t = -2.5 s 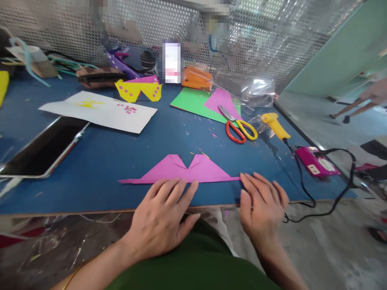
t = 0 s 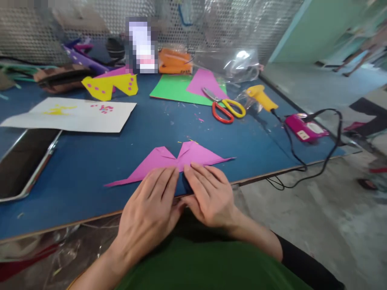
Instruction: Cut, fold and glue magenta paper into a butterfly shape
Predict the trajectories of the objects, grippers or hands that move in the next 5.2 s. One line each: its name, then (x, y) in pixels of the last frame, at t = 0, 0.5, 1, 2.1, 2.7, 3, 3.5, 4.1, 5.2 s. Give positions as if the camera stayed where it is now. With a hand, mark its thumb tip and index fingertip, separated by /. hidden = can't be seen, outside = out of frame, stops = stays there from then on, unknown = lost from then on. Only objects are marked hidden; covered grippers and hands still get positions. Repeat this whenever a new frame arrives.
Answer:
left hand: (181, 194)/(178, 171) (186, 192)/(186, 169) (188, 192)/(186, 170) (182, 198)/(185, 175) (145, 206)/(134, 181) (141, 213)/(120, 183) (186, 199)/(182, 174) (186, 198)/(181, 174) (178, 169)/(182, 170)
right hand: (184, 196)/(184, 172) (190, 195)/(191, 167) (222, 178)/(221, 156) (187, 196)/(184, 175) (187, 194)/(183, 175) (186, 195)/(182, 175) (203, 186)/(193, 172) (225, 176)/(219, 164) (205, 163)/(197, 168)

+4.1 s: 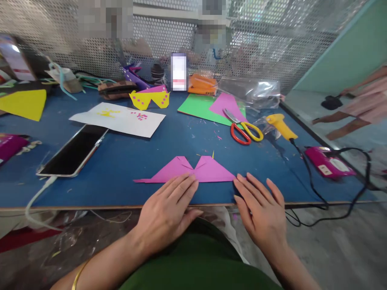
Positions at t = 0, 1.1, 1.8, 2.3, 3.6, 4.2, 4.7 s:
left hand: (200, 206)/(198, 183) (197, 178)/(199, 179) (197, 177)/(198, 179) (195, 172)/(197, 176) (213, 196)/(204, 178) (212, 194)/(207, 176) (221, 205)/(218, 179)
right hand: (238, 194)/(234, 181) (221, 177)/(213, 180) (214, 174)/(208, 178) (213, 173)/(209, 177) (217, 172)/(216, 177) (221, 171)/(221, 175) (222, 172)/(224, 176)

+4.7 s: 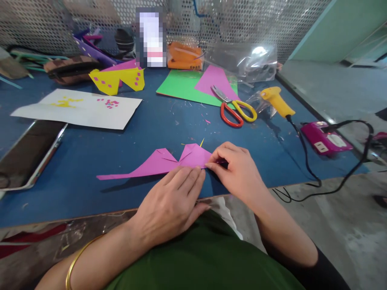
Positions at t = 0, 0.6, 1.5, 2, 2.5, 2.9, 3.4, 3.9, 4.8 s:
left hand: (209, 200)/(205, 172) (213, 202)/(208, 168) (211, 198)/(209, 165) (210, 197)/(209, 167) (199, 197)/(191, 170) (180, 196)/(188, 171) (168, 168)/(169, 176) (167, 168)/(160, 177) (157, 169)/(150, 179)
right hand: (210, 163)/(212, 167) (215, 160)/(216, 164) (224, 152)/(226, 156) (214, 182)/(212, 164) (207, 190)/(208, 165) (185, 201)/(191, 171) (182, 206)/(185, 171) (184, 201)/(186, 172) (171, 202)/(175, 174)

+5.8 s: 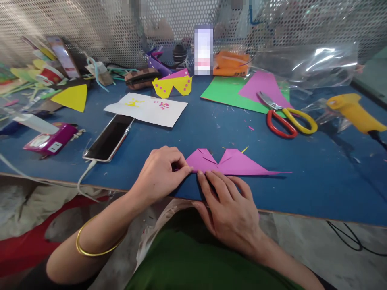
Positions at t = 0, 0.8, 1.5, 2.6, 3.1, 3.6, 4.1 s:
left hand: (189, 166)/(183, 174) (186, 166)/(181, 173) (182, 166)/(174, 171) (178, 188)/(180, 172) (191, 196)/(185, 170) (215, 204)/(207, 174) (226, 216)/(216, 172)
right hand: (196, 200)/(199, 174) (187, 198)/(192, 172) (187, 198)/(190, 173) (186, 197)/(187, 172) (212, 193)/(214, 173) (241, 189)/(236, 172) (268, 186)/(262, 170)

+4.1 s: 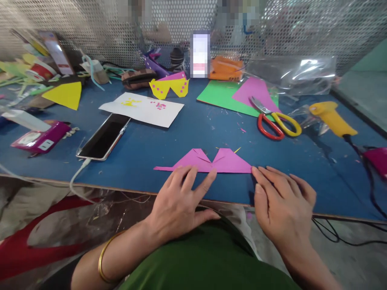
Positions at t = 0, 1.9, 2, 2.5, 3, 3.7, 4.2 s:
right hand: (257, 184)/(252, 168) (265, 188)/(265, 166) (265, 188)/(264, 166) (238, 193)/(235, 166) (241, 187)/(239, 166) (270, 185)/(272, 168) (221, 186)/(215, 171)

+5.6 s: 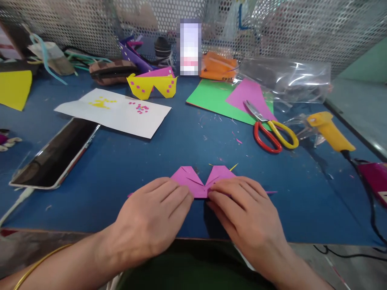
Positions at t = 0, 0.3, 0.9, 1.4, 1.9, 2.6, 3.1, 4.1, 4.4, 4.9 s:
left hand: (189, 202)/(190, 201) (187, 198)/(191, 198) (190, 182)/(190, 192) (192, 187)/(192, 190) (211, 217)/(206, 194) (214, 222)/(214, 192) (211, 221)/(213, 191) (238, 233)/(232, 192) (238, 229)/(237, 191) (234, 226)/(236, 193)
right hand: (217, 197)/(207, 195) (214, 189)/(209, 196) (215, 187)/(213, 195) (216, 188)/(212, 194) (221, 187)/(222, 193) (228, 186)/(231, 192) (236, 184)/(238, 189) (247, 183)/(252, 189) (246, 182)/(250, 186) (248, 215)/(242, 193)

